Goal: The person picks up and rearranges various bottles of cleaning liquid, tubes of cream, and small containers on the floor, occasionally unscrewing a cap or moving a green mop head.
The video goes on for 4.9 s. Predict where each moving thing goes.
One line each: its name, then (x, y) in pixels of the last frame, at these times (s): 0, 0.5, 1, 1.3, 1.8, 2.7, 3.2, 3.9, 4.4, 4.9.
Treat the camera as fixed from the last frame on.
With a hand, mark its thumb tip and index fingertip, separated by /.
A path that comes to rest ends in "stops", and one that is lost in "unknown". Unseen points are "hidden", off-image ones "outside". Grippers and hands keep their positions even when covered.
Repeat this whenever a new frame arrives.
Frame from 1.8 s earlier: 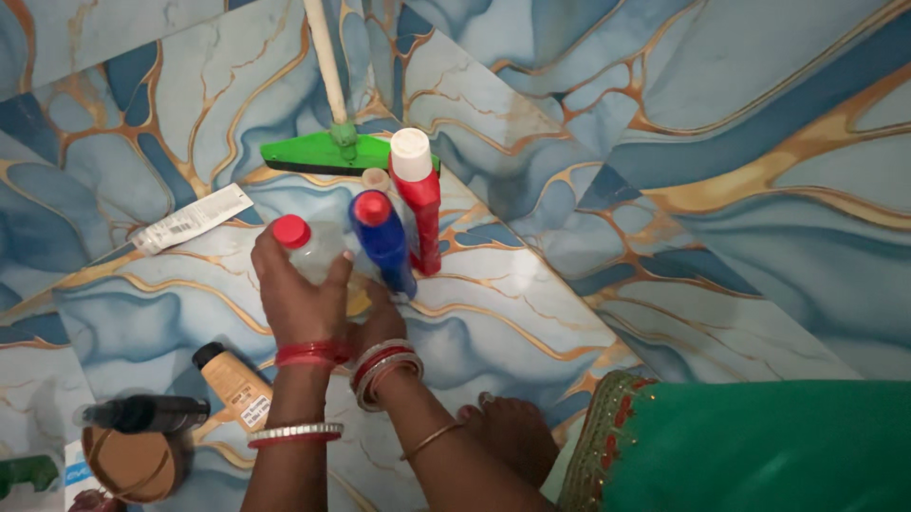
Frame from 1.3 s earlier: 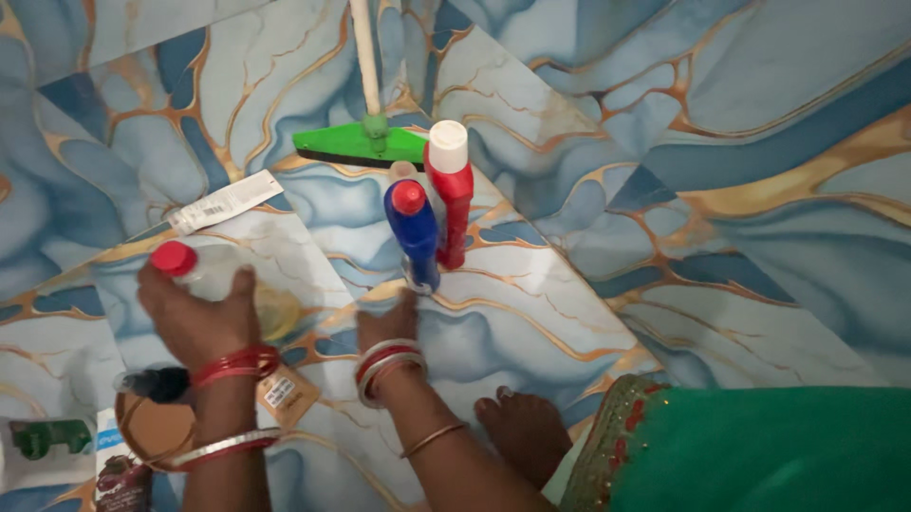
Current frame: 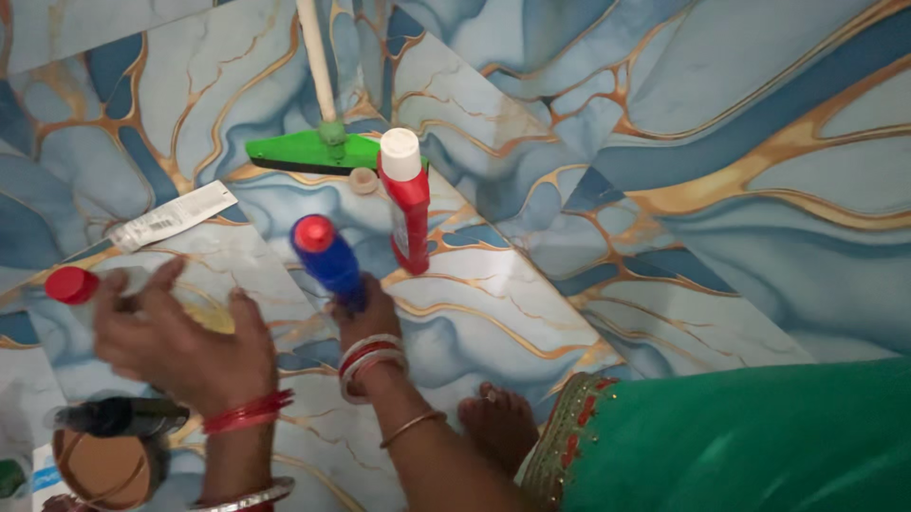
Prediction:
blue cleaner bottle with red cap: (329, 262) (272, 298) (272, 289) (324, 251) (345, 230) (359, 234) stops
peach tube with black cap: (228, 395) (228, 395) (228, 395) (228, 395) (228, 395) (228, 395) (228, 395) (198, 393) (262, 365) (339, 305)
left hand: (242, 299)/(180, 273) (304, 303)/(203, 285) (331, 300)/(281, 299) (364, 287)/(313, 262) (365, 281)/(333, 262) (227, 355)/(212, 341) (236, 368)/(219, 356) (259, 385)/(227, 384) (266, 353)/(275, 361) (320, 309)/(290, 333)
right hand: (333, 303)/(356, 277) (296, 336)/(334, 310) (316, 315)/(311, 310) (348, 293)/(367, 272) (359, 287)/(390, 255) (281, 416)/(278, 396) (276, 426)/(290, 399) (277, 398)/(283, 394) (288, 357)/(315, 352) (372, 295)/(382, 315)

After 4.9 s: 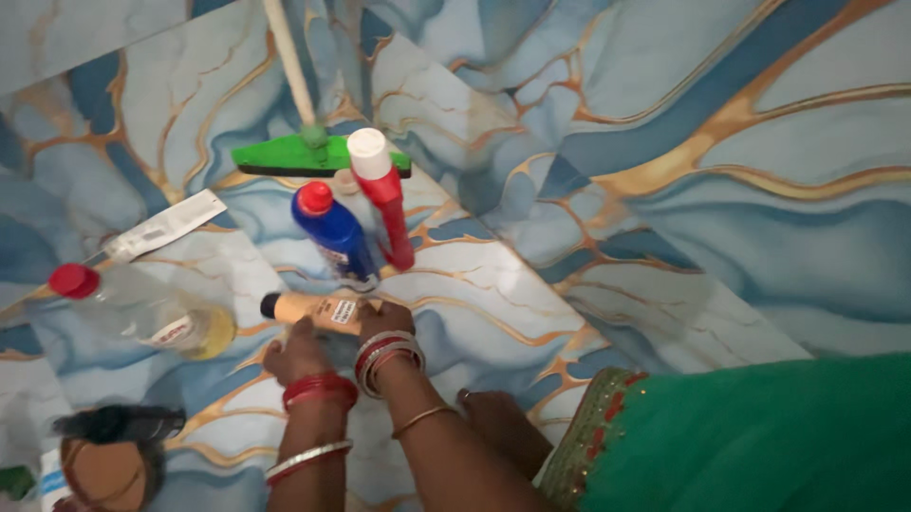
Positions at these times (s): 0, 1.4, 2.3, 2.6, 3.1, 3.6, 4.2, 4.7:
clear bottle of yellow liquid with red cap: (147, 310) (147, 310) (249, 230) (260, 234) stops
brown oval soap dish: (108, 474) (108, 474) (108, 474) (108, 474) (108, 474) (77, 467) (47, 490) (204, 367)
left hand: (308, 317)/(281, 342) (201, 295)/(111, 327) (298, 247)/(236, 243) (276, 287)/(212, 273) (86, 435)/outside (169, 474)/(107, 458) (129, 470)/(82, 490) (250, 374)/(221, 374)
right hand: (359, 300)/(371, 319) (365, 301)/(372, 295) (340, 315)/(342, 321) (312, 323)/(316, 335) (189, 425)/(191, 431) (192, 437)/(194, 441) (218, 416)/(219, 420) (257, 349)/(273, 380)

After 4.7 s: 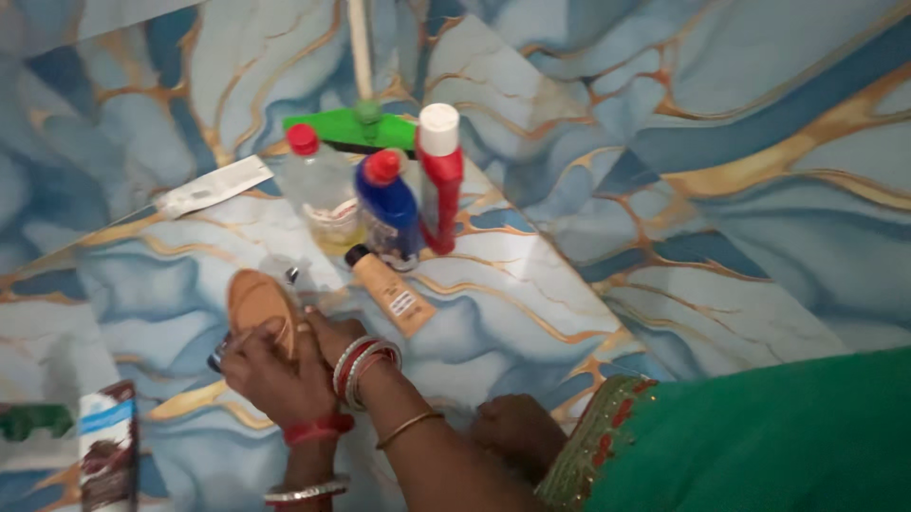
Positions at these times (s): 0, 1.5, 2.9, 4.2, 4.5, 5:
brown oval soap dish: (263, 313) (329, 291) (339, 290) stops
small black spray bottle: (222, 356) (271, 315) (280, 286) stops
white, blue and brown tube: (108, 448) (108, 448) (77, 460) (263, 312) (255, 311) (238, 317)
left hand: (303, 326)/(274, 324) (280, 325)/(260, 318) (144, 474)/(91, 469) (268, 337)/(259, 339) (282, 338)/(274, 335) (185, 363)/(140, 345)
right hand: (304, 305)/(313, 340) (363, 310)/(365, 317) (191, 416)/(205, 434) (285, 336)/(290, 353) (295, 341)/(307, 351) (273, 345)/(266, 341)

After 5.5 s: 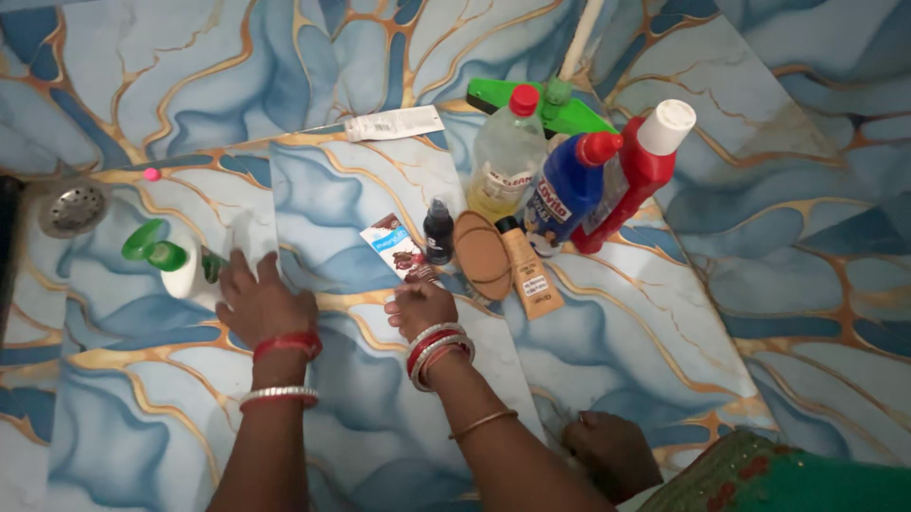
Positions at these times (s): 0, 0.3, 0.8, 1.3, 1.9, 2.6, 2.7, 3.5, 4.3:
white soap bottle with green pump: (188, 269) (188, 269) (180, 268) (261, 247) (370, 224) (360, 247) (335, 250) (172, 328) (135, 366)
left hand: (303, 290)/(270, 252) (219, 274)/(169, 240) (221, 272)/(119, 256) (285, 244)/(243, 243) (393, 232)/(357, 219) (373, 256)/(339, 243) (353, 268)/(314, 248) (199, 327)/(144, 338) (242, 298)/(103, 318)
right hand: (397, 288)/(396, 291) (396, 289)/(394, 291) (379, 300)/(379, 303) (399, 292)/(398, 297) (430, 292)/(429, 291) (366, 275)/(392, 244) (348, 292)/(373, 252) (308, 341)/(327, 311) (341, 318)/(365, 291)

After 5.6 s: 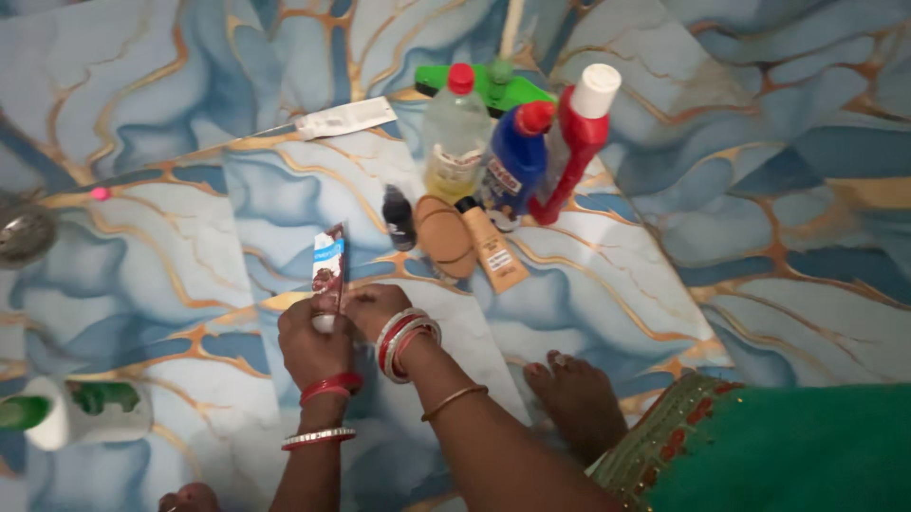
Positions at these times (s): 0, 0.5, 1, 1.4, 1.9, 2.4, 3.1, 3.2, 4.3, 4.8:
brown oval soap dish: (444, 236) (444, 236) (444, 236) (444, 236) (438, 232) (417, 253) (348, 303) (327, 309) (171, 334) (172, 367)
white, blue and brown tube: (329, 273) (189, 311) (133, 370) (144, 368) (142, 378) stops
left hand: (340, 313)/(327, 307) (192, 346)/(193, 352) (141, 408)/(149, 421) (174, 365)/(200, 357) (391, 272)/(369, 263) (408, 277)/(396, 283) (344, 337)/(335, 336) (323, 342)/(319, 342) (159, 343)/(129, 340) (147, 356)/(122, 368)
right hand: (344, 304)/(343, 303) (279, 341)/(287, 345) (278, 350)/(284, 356) (349, 289)/(361, 278) (446, 276)/(470, 248) (425, 274)/(434, 276) (357, 344)/(368, 346) (340, 346)/(349, 347) (234, 351)/(243, 332) (262, 341)/(273, 334)

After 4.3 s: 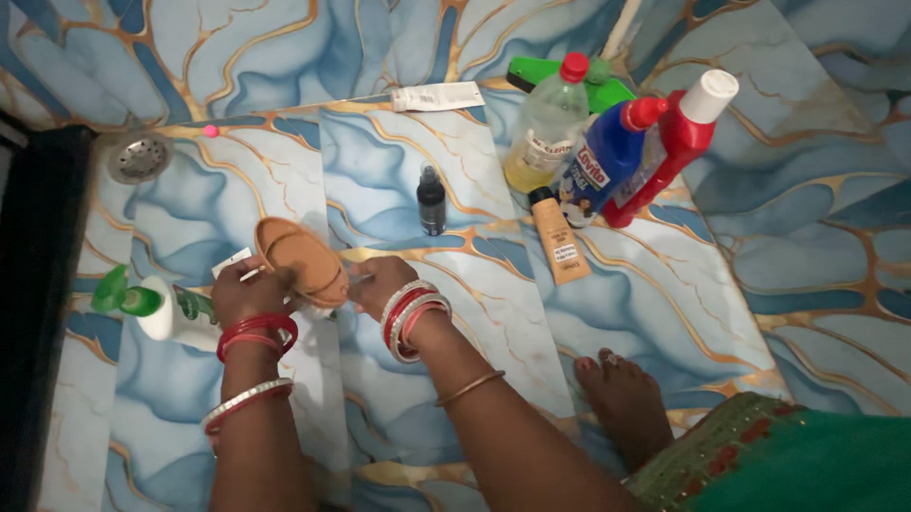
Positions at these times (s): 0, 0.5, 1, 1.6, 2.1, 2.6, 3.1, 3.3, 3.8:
peach tube with black cap: (559, 236) (559, 236) (559, 236) (559, 236) (559, 236) (559, 236) (559, 236) (559, 236) (572, 218)
brown oval soap dish: (302, 263) (288, 293) (311, 295) stops
small black spray bottle: (431, 202) (431, 202) (431, 202) (461, 206) (398, 229) (293, 252) (317, 258) (328, 261) (328, 261)
left hand: (288, 269)/(265, 261) (271, 280)/(250, 285) (382, 211)/(308, 167) (489, 203)/(477, 170) (422, 230)/(405, 206) (321, 253)/(247, 221) (357, 193)/(264, 164) (452, 184)/(376, 134) (582, 207)/(554, 146)
right hand: (350, 289)/(356, 276) (371, 287)/(377, 284) (469, 245)/(488, 236) (495, 238)/(523, 209) (446, 250)/(457, 230) (389, 268)/(401, 257) (470, 235)/(487, 225) (528, 222)/(558, 212) (587, 216)/(622, 207)

